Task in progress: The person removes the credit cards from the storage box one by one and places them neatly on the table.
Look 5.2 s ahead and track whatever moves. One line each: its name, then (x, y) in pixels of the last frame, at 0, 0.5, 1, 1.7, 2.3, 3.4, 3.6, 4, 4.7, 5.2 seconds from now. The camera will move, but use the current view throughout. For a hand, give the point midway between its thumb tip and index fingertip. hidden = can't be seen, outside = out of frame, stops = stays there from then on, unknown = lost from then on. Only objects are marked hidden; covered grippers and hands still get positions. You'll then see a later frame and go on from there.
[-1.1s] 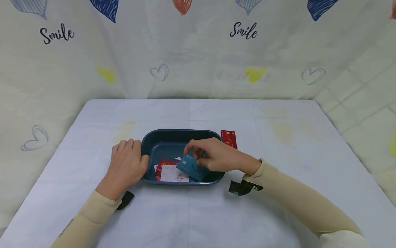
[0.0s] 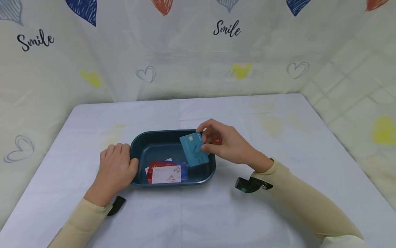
teal VIP card: (194, 149) (206, 145) (218, 137) (232, 132) (238, 125) (240, 129) (241, 129) (239, 132) (240, 135) (238, 137)
right hand: (205, 141) (217, 135) (226, 130) (236, 124) (243, 119) (244, 122) (245, 122) (245, 125) (247, 129) (246, 130)

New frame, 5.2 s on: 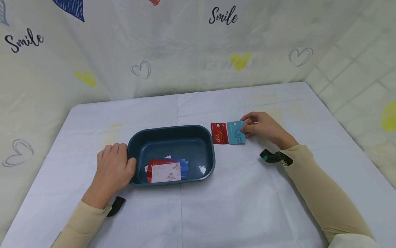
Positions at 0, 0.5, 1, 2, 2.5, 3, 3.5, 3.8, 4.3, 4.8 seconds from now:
teal VIP card: (236, 133) (236, 134) (235, 135) (226, 137) stops
right hand: (247, 124) (247, 127) (248, 127) (236, 119) (225, 120) (210, 127) (194, 137) (187, 143) (177, 152) (171, 160)

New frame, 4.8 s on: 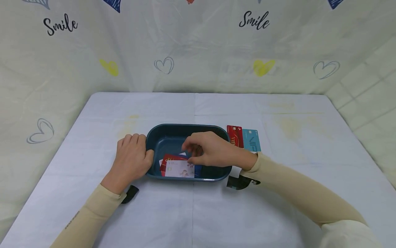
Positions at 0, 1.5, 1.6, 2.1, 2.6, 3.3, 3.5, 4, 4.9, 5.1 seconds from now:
pale pink floral card: (179, 169) (179, 169) (179, 168) (180, 167) (182, 168) (187, 169) (189, 170) (195, 170) (196, 164) (197, 162)
right hand: (191, 157) (184, 167) (184, 168) (186, 166) (186, 164) (190, 162) (192, 163) (198, 165) (204, 159) (205, 157)

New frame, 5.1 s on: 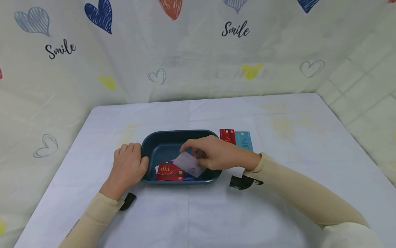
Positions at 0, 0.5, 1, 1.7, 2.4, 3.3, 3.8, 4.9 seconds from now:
pale pink floral card: (189, 165) (196, 154) (213, 143) (242, 131) (255, 129) (262, 134) (263, 138) (262, 140)
right hand: (194, 158) (203, 148) (223, 136) (253, 125) (267, 123) (274, 129) (273, 133) (273, 134)

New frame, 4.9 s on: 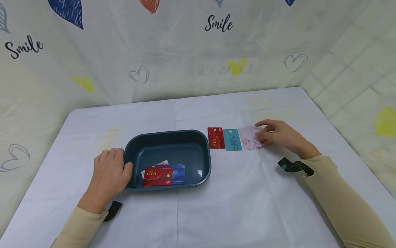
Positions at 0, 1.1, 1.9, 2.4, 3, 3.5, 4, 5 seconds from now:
right hand: (261, 130) (259, 124) (239, 117) (220, 119) (193, 123) (173, 127) (156, 138) (149, 155)

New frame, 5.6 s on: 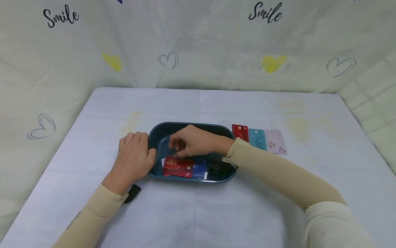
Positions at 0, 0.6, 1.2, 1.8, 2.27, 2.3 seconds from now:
right hand: (178, 154) (179, 162) (181, 160) stops

